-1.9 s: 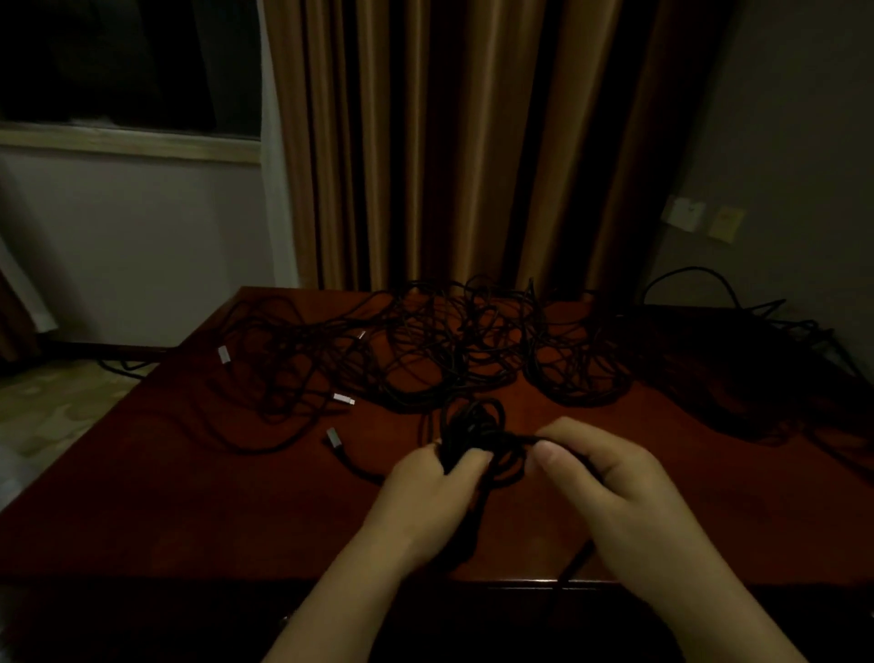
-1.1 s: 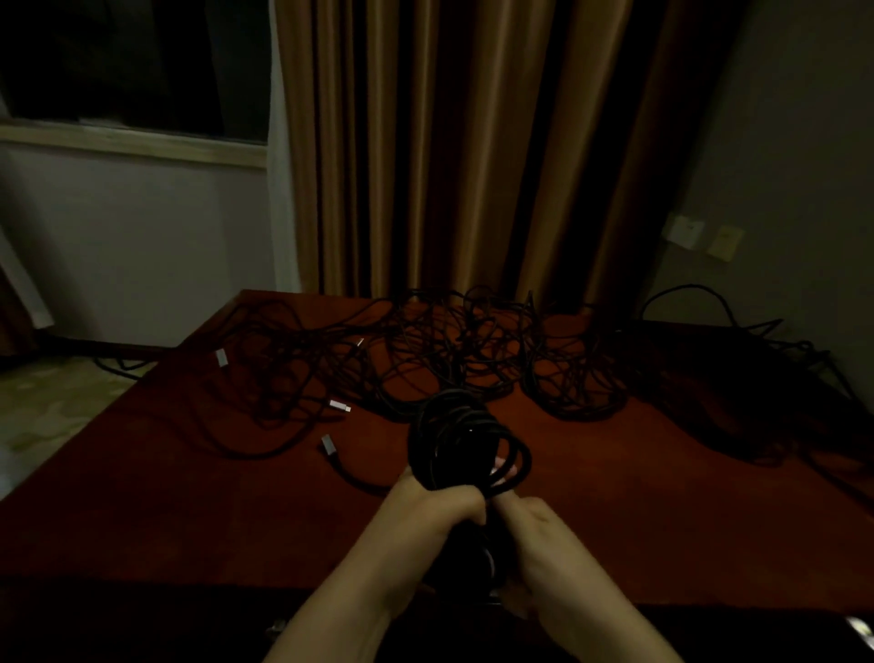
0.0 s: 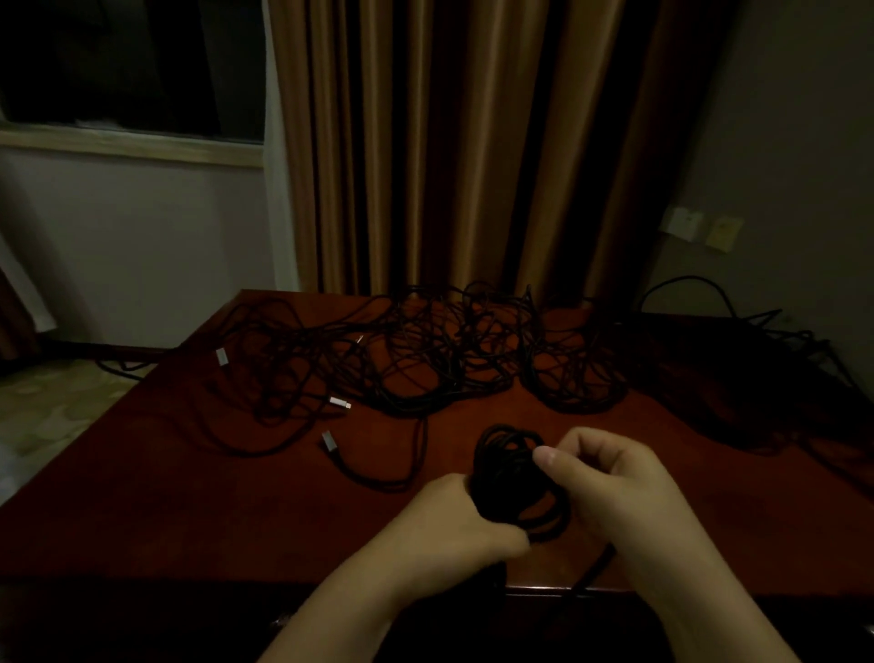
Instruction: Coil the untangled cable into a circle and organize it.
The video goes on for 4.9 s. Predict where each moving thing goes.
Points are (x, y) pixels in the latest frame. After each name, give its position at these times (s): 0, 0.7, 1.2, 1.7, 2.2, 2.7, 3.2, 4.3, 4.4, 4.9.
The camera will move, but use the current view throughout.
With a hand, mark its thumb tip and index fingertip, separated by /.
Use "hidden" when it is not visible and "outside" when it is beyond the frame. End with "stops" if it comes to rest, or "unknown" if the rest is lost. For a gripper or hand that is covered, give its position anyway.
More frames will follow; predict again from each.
coiled black cable: (511, 489) (465, 444) (377, 393) (519, 485) (474, 489) (442, 475) (284, 412) (311, 481) (306, 478) (353, 462)
left hand: (538, 541)/(514, 528) (498, 525)/(514, 488) (410, 404)/(409, 420) (570, 483)/(537, 544) (498, 545)/(476, 513) (474, 554)/(493, 516) (322, 424)/(309, 444) (328, 530)/(281, 548) (319, 521)/(276, 541) (367, 511)/(328, 528)
right hand: (531, 445)/(561, 482) (496, 479)/(474, 556) (466, 543)/(481, 571) (536, 495)/(572, 559) (627, 558)/(581, 547) (470, 511)/(479, 602) (390, 557)/(414, 595) (398, 492)/(387, 468) (378, 515)/(377, 474) (338, 554)/(350, 554)

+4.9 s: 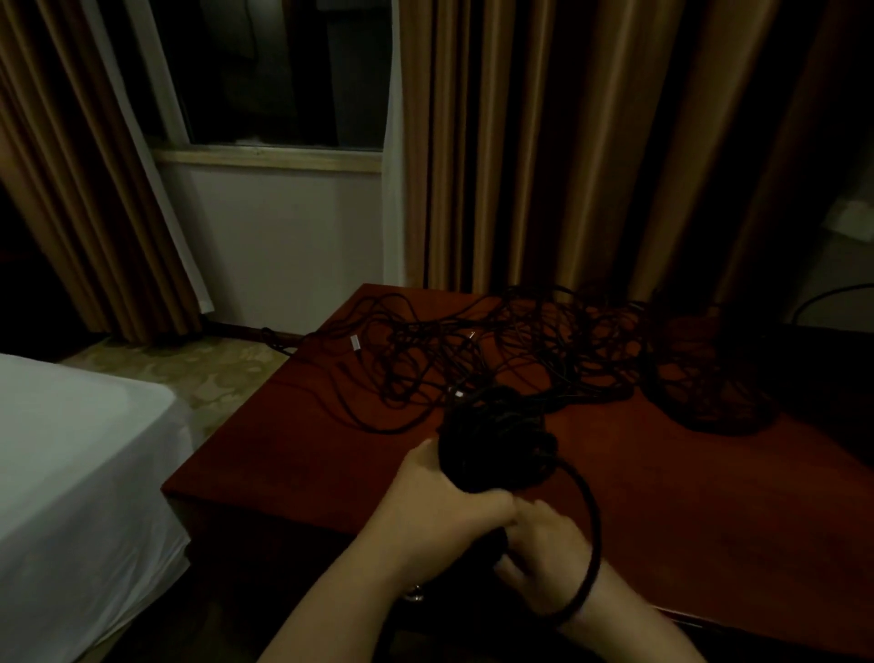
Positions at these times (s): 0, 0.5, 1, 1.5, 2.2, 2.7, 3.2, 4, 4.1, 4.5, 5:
coiled black cable: (492, 448) (447, 423) (530, 439) (461, 383) (728, 534) (681, 494) (569, 447) (702, 535) (661, 501) (559, 493) (394, 404)
left hand: (513, 495)/(486, 503) (465, 453)/(436, 457) (572, 491)/(595, 452) (504, 392)/(520, 396) (746, 608)/(737, 577) (743, 565)/(777, 526) (590, 427)/(615, 424) (753, 619)/(730, 571) (715, 586)/(699, 544) (598, 489)/(629, 465) (400, 372)/(410, 367)
right hand: (474, 531)/(474, 535) (590, 531)/(571, 534) (578, 457)/(536, 518) (582, 541)/(567, 580) (796, 490)/(780, 534) (758, 498)/(668, 535) (644, 556)/(628, 578) (778, 488)/(772, 534) (794, 483)/(784, 536) (605, 511)/(585, 591) (587, 519)/(588, 566)

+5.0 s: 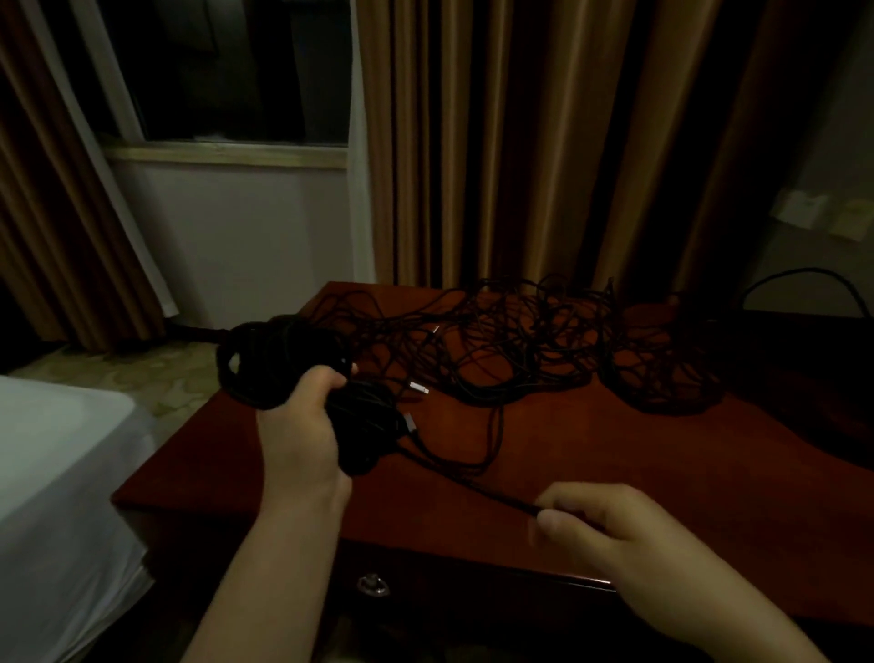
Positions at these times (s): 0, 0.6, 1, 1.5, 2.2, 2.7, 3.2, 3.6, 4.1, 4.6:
coiled black cable: (335, 399) (533, 498) (481, 482) (408, 414) (502, 408) (693, 513) (833, 537) outside outside (861, 608)
left hand: (345, 368)/(352, 362) (578, 544)/(575, 498) (512, 469)/(547, 440) (413, 371)/(439, 367) (513, 421)/(511, 412) (728, 573)/(703, 546) (870, 613)/outside outside outside outside
right hand: (524, 501)/(522, 546) (569, 432)/(583, 484) (559, 467)/(525, 519) (567, 476)/(568, 536) (592, 528)/(608, 573) (747, 477)/(758, 526) outside (853, 509)/(849, 495) outside outside

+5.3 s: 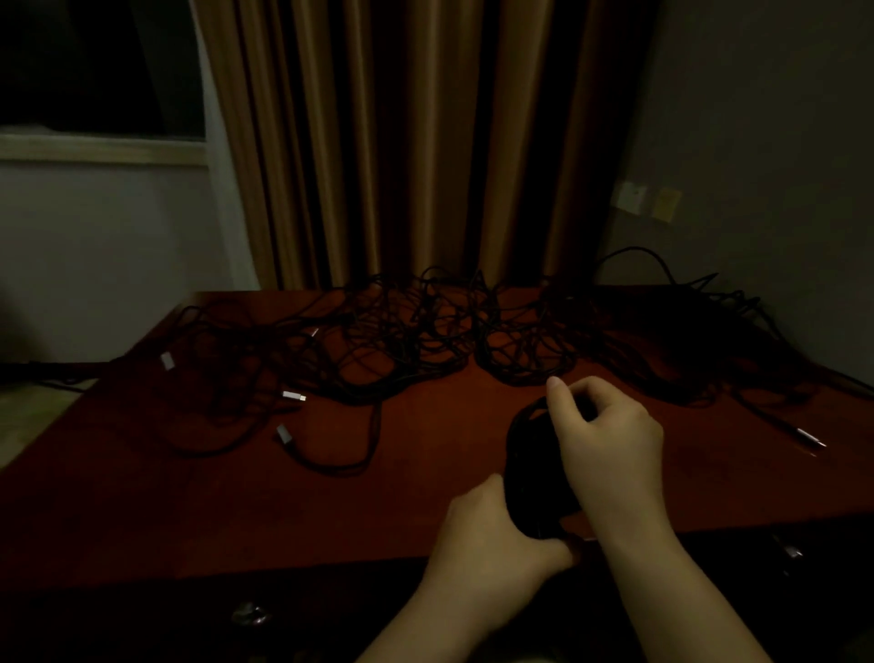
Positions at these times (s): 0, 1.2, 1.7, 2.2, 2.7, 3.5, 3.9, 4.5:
coiled black cable: (537, 481) (305, 408) (271, 417) (237, 426) (238, 443) (292, 427) (336, 429) (422, 437)
left hand: (569, 543)/(545, 506) (294, 452)/(282, 398) unknown
right hand: (552, 373)/(551, 417) (319, 480)/(346, 514) unknown

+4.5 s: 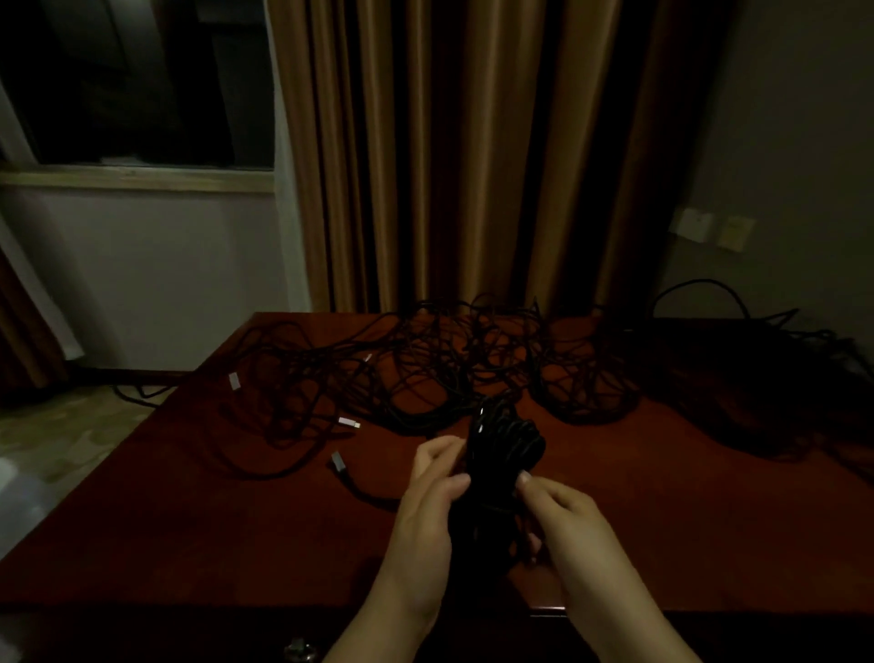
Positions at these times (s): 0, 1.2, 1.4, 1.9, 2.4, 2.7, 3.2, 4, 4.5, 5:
coiled black cable: (492, 485) (560, 505) (561, 522) (518, 515) (510, 509) (511, 514) (509, 531) (474, 502) (284, 476) (206, 467)
left hand: (469, 465)/(509, 445) (525, 475)/(539, 478) (516, 461)/(525, 451) (489, 448)/(500, 439) (472, 450)/(484, 425) (471, 452)/(489, 442) (465, 476)/(487, 493) (445, 468)/(480, 479) (310, 445)/(312, 430) (208, 457)/(243, 438)
right hand: (507, 472)/(487, 508) (530, 513)/(529, 485) (539, 511)/(529, 502) (547, 561)/(470, 520) (542, 489)/(464, 509) (533, 506)/(478, 521) (506, 513)/(471, 524) (456, 513)/(474, 472) (299, 476)/(288, 451) (252, 460)/(247, 471)

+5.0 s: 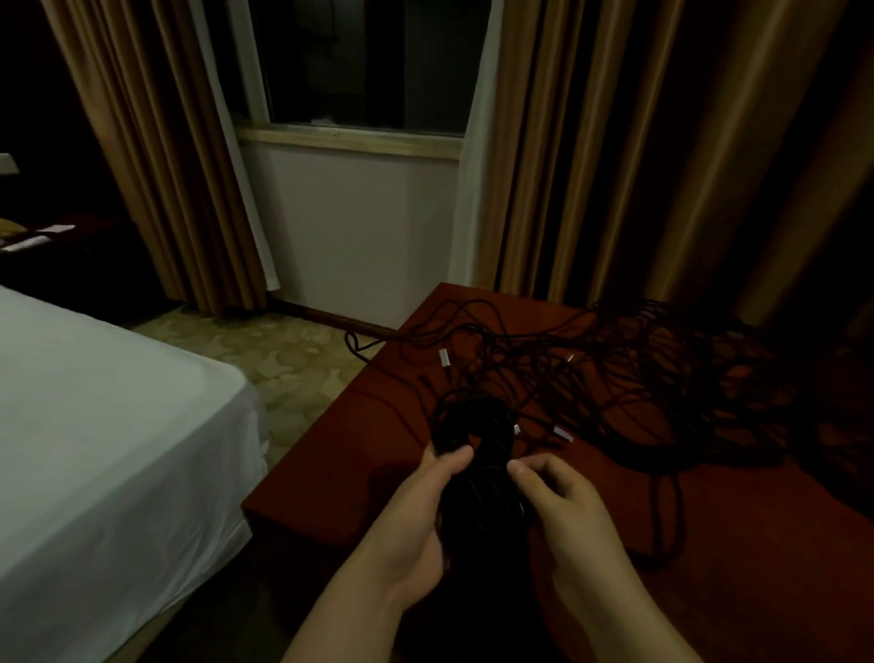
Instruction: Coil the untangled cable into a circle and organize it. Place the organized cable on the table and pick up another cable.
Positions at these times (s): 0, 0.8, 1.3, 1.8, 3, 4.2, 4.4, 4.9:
coiled black cable: (481, 472) (364, 444) (392, 400) (433, 331) (455, 352) stops
loose black cable with silver plug: (478, 369) (492, 364) (511, 367) (542, 396) (528, 397) (626, 582) (576, 508) (697, 523)
tangled pile of black cables: (669, 391) (669, 391) (650, 382) (668, 379) (697, 401) stops
left hand: (475, 457)/(490, 437) (355, 428)/(352, 397) (391, 376)/(377, 364) (443, 345)/(420, 315) (566, 381)/(561, 343) (575, 574)/(555, 574) (418, 474)/(416, 490) (738, 561)/(778, 590)
right hand: (500, 465)/(495, 476) (417, 398)/(447, 331) (522, 404)/(527, 388) (593, 456)/(586, 421) (628, 472)/(625, 429) outside outside (623, 624)/(597, 616)

